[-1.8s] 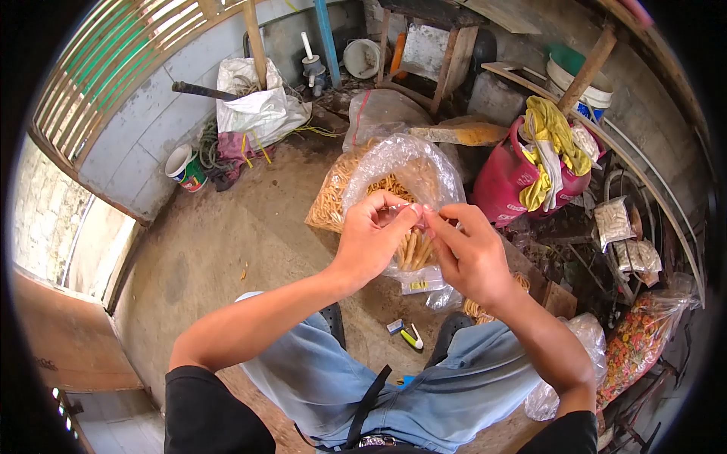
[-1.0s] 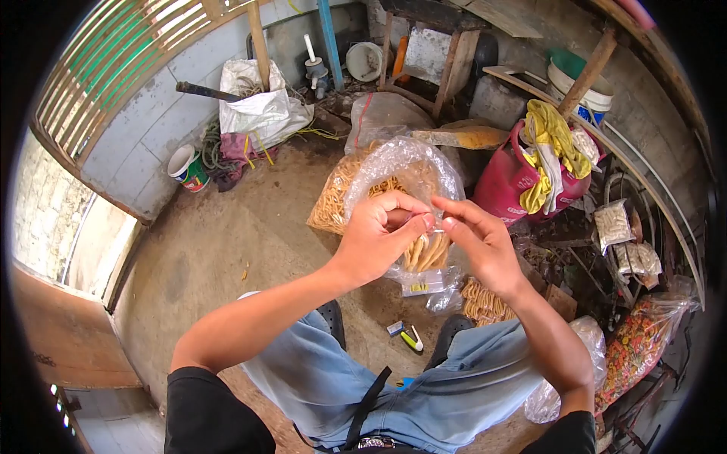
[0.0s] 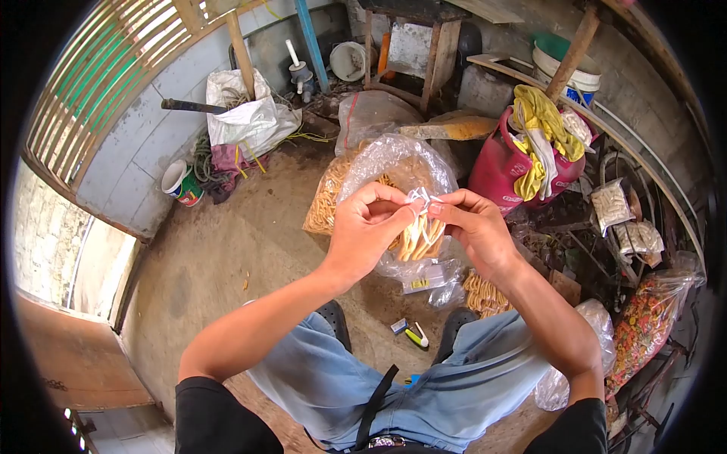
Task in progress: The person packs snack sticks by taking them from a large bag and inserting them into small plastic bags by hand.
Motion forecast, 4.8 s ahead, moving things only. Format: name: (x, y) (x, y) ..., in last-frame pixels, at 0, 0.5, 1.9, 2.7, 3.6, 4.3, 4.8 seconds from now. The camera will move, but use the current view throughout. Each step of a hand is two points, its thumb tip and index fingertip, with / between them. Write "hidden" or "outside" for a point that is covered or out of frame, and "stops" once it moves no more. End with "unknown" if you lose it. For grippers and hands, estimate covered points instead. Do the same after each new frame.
small clear bag of snack sticks: (420, 232) (424, 238) (420, 241) (433, 239) (422, 244) stops
left hand: (412, 211)/(410, 202) (419, 215)/(417, 204) (416, 209)/(411, 207) (423, 213)/(427, 201) (424, 219)/(425, 211) (425, 230)/(425, 224) (423, 223)/(428, 211)
right hand: (437, 206)/(433, 203) (437, 209)/(436, 206) (430, 212)/(433, 212) (438, 207)/(439, 207) (441, 219)/(435, 213) (442, 221)/(439, 215) (444, 216)/(441, 211)

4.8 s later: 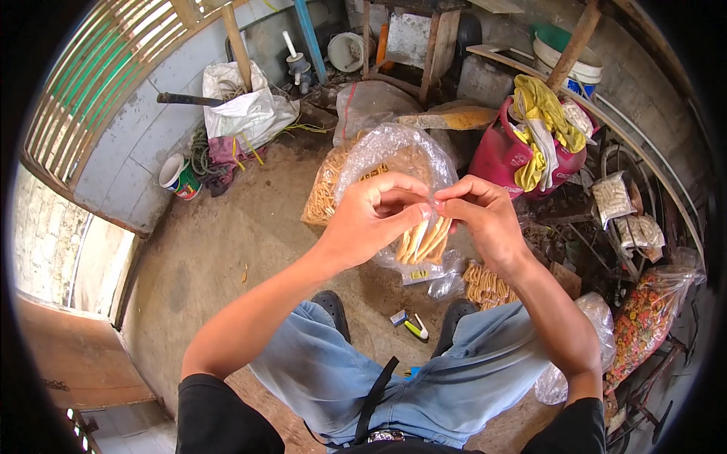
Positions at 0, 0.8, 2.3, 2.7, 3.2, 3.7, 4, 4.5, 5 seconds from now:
small clear bag of snack sticks: (423, 236) (411, 236) (428, 247) (426, 249) (417, 250) (420, 228) (421, 235) (416, 232) (406, 228)
left hand: (422, 212)/(426, 200) (414, 200)/(411, 197) (430, 223)/(431, 217) (431, 224)/(434, 222) (434, 228)/(430, 227) (431, 209)/(431, 210) (427, 220)/(425, 220) (418, 207)/(423, 209) (408, 193)/(417, 191)
right hand: (443, 204)/(440, 199) (429, 213)/(424, 208) (436, 207)/(431, 204) (442, 206)/(430, 206) (436, 212)/(431, 208) (441, 192)/(432, 189) (433, 206)/(427, 202) (442, 213)/(425, 196) (450, 220)/(422, 200)

